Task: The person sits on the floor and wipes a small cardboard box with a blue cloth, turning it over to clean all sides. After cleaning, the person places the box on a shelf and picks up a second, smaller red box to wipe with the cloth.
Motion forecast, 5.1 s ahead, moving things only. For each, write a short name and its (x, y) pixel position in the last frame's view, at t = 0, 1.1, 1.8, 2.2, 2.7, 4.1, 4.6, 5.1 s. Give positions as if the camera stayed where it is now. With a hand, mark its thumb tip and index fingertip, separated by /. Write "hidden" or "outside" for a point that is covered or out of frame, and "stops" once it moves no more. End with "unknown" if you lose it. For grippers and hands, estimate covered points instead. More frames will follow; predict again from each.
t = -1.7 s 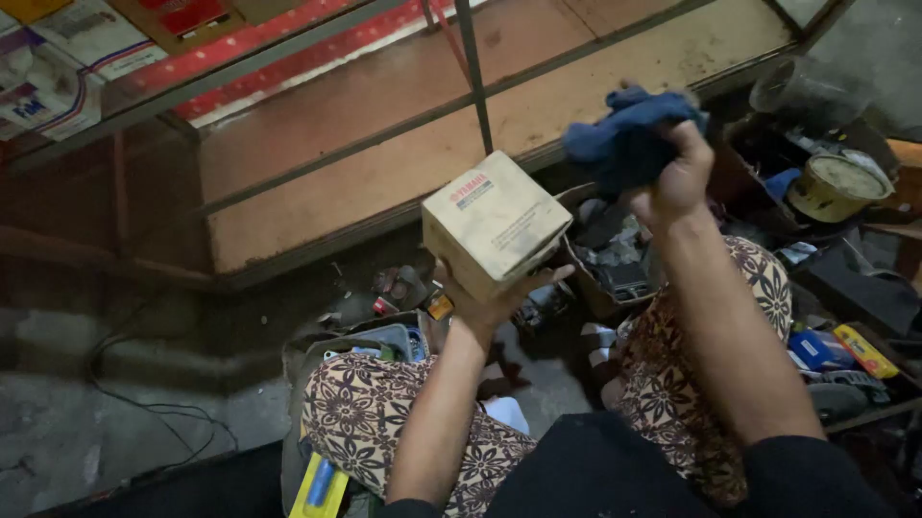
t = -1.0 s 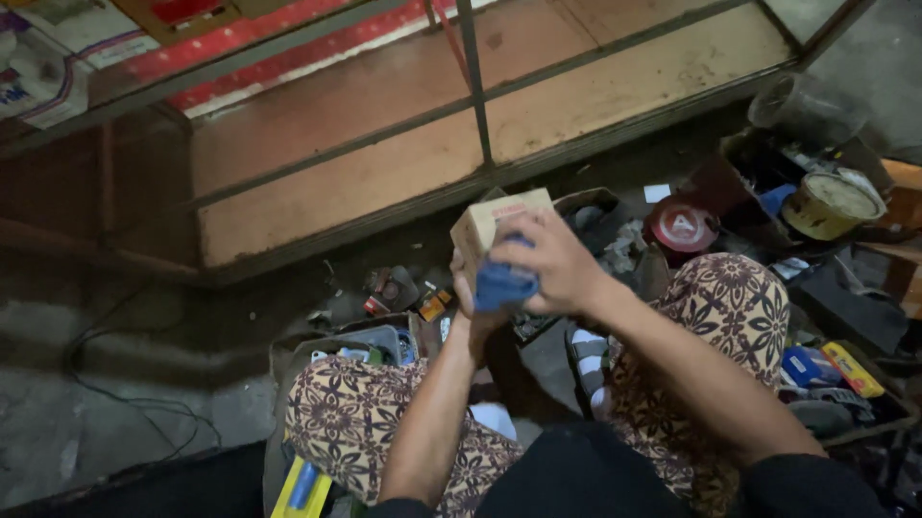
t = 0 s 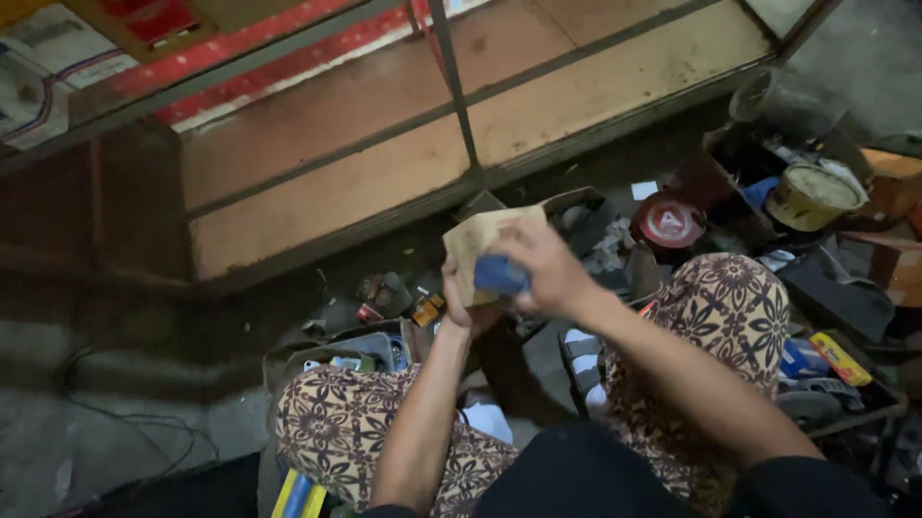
small tan Yamaha cardboard box: (490, 248) (483, 230) (479, 209) (442, 200) (444, 236) (452, 235) (444, 229) (475, 262)
blue cloth: (500, 273) (493, 280) (498, 216) (550, 164) (513, 182) (476, 266) (472, 265) (503, 214)
left hand: (454, 256)/(500, 235) (436, 238)/(479, 210) (429, 220)/(484, 184) (375, 220)/(435, 175) (384, 228)/(426, 193) (403, 237)/(448, 212) (395, 238)/(437, 213) (433, 252)/(473, 233)
right hand: (510, 291)/(492, 251) (496, 315)/(475, 277) (487, 246)/(488, 209) (538, 182)/(541, 153) (488, 215)/(489, 188) (474, 280)/(461, 258) (469, 273)/(463, 247) (498, 204)/(501, 185)

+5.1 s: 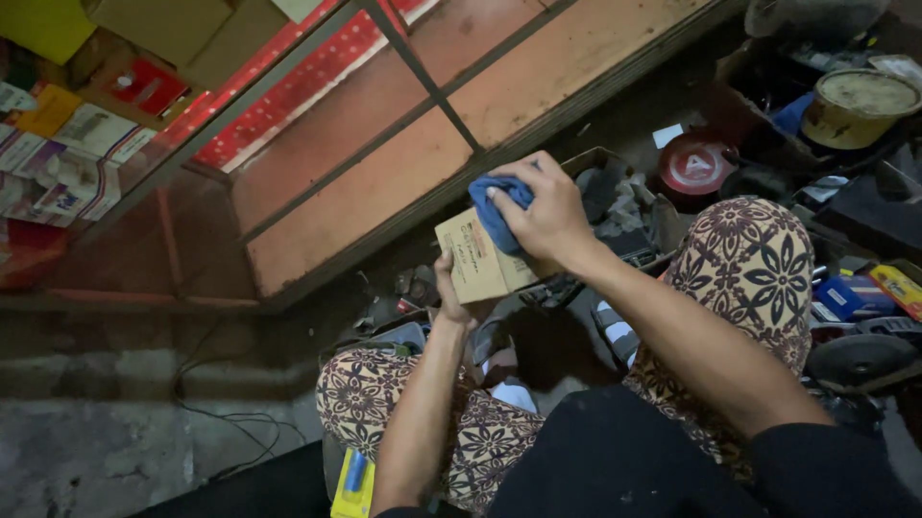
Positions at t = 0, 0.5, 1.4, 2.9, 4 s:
small tan Yamaha cardboard box: (490, 253) (476, 251) (465, 258) (450, 221) (482, 248)
blue cloth: (498, 206) (511, 198) (510, 196) (479, 268) (513, 215)
left hand: (445, 251)/(486, 224) (426, 259)/(459, 221) (405, 264)/(439, 208) (415, 257)/(445, 218) (442, 261)/(452, 212)
right hand: (492, 196)/(492, 176) (511, 184)/(511, 167) (514, 195)/(510, 156) (480, 285)/(465, 258) (504, 210)/(500, 199)

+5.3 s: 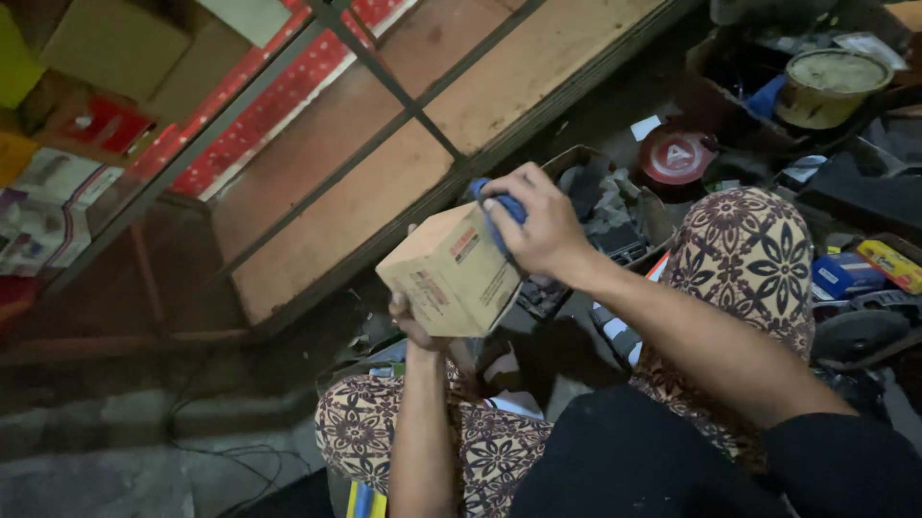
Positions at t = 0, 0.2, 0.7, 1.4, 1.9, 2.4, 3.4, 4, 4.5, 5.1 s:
small tan Yamaha cardboard box: (451, 270) (446, 264) (420, 243) (454, 261) (455, 256) (447, 243) (445, 247) (459, 255) (449, 249) (455, 257)
blue cloth: (498, 213) (483, 239) (496, 253) (510, 211) (478, 227) (455, 269) (459, 263) (473, 225) (455, 297) (484, 226)
left hand: (397, 298)/(412, 235) (402, 285)/(413, 230) (382, 277)/(410, 236) (386, 271)/(428, 231) (403, 273)/(436, 232) (396, 273)/(423, 232) (394, 272)/(426, 233) (410, 268)/(441, 233) (395, 274)/(423, 235) (404, 269)/(432, 233)
right hand: (489, 210)/(487, 197) (479, 245)/(476, 232) (485, 274)/(478, 262) (505, 244)/(495, 198) (471, 251)/(468, 205) (468, 302)/(443, 283) (475, 286)/(444, 264) (474, 241)/(456, 208) (477, 314)/(439, 297) (487, 242)/(466, 215)

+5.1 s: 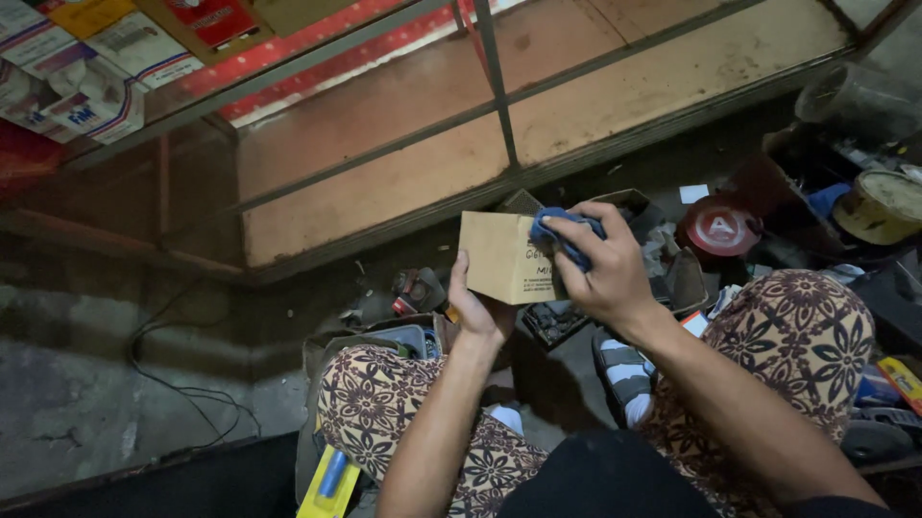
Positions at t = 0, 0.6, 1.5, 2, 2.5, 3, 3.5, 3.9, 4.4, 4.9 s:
small tan Yamaha cardboard box: (510, 258) (501, 244) (490, 249) (474, 239) (507, 256) (496, 248) (498, 243) (503, 250) (500, 239) (476, 237)
blue cloth: (565, 235) (518, 296) (554, 240) (526, 273) (553, 233) (540, 240) (527, 272) (551, 230) (518, 279) (552, 237)
left hand: (460, 253)/(493, 228) (445, 251)/(477, 226) (433, 251)/(470, 218) (417, 255)/(450, 221) (460, 256)/(490, 230) (455, 248)/(481, 226) (449, 249)/(470, 231) (466, 249)/(486, 233) (447, 247)/(479, 227) (415, 250)/(456, 220)
right hand: (560, 251)/(553, 218) (527, 321)/(504, 293) (542, 261)/(538, 227) (529, 290)/(516, 256) (544, 251)/(540, 220) (529, 261)/(515, 233) (528, 293)/(508, 266) (548, 245)/(535, 213) (530, 296)/(505, 260) (555, 264)/(533, 231)

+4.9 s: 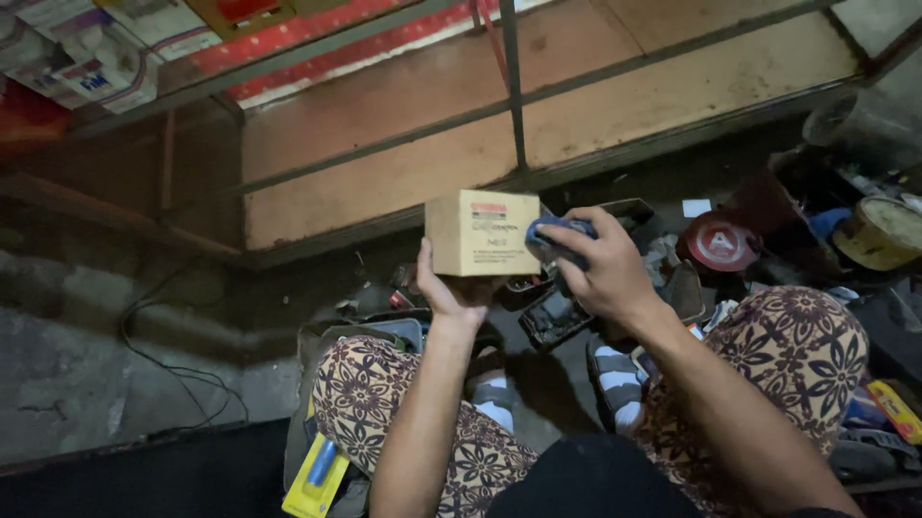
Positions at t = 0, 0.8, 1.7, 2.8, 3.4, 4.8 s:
small tan Yamaha cardboard box: (483, 233) (498, 244) (507, 257) (509, 259) (505, 250) (507, 234)
blue cloth: (559, 237) (572, 223) (555, 238) (559, 238) (536, 275) (587, 236)
left hand: (422, 240)/(463, 215) (440, 243)/(473, 217) (458, 253)/(488, 230) (466, 256)/(492, 235) (441, 249)/(479, 222) (469, 281)/(496, 233)
right hand: (560, 264)/(541, 230) (566, 234)/(571, 200) (550, 252)/(546, 219) (554, 246)/(550, 221) (546, 280)/(537, 256) (555, 257)/(583, 208)

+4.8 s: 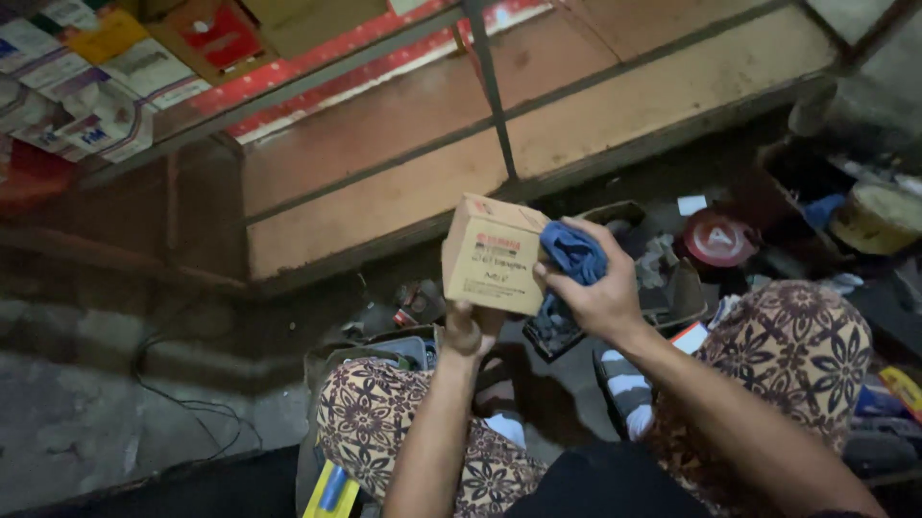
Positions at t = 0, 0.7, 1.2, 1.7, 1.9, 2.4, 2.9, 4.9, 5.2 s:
small tan Yamaha cardboard box: (496, 255) (495, 256) (490, 259) (498, 257) (478, 251) (494, 250) (483, 255) (545, 193) (551, 190)
blue cloth: (572, 250) (557, 245) (562, 240) (555, 255) (509, 296) (539, 248) (544, 252) (611, 215) (616, 207)
left hand: (463, 304)/(488, 254) (445, 279)/(493, 242) (441, 287)/(482, 244) (460, 291)/(486, 251) (438, 282)/(468, 249) (468, 287)/(473, 253) (445, 288)/(474, 248) unknown
right hand: (543, 274)/(565, 224) (543, 253)/(551, 221) (548, 242)/(551, 222) (542, 246)/(549, 229) (504, 306)/(505, 290) (536, 256)/(537, 235) (527, 261)/(527, 243) (579, 218)/(606, 171) (581, 219)/(608, 171)

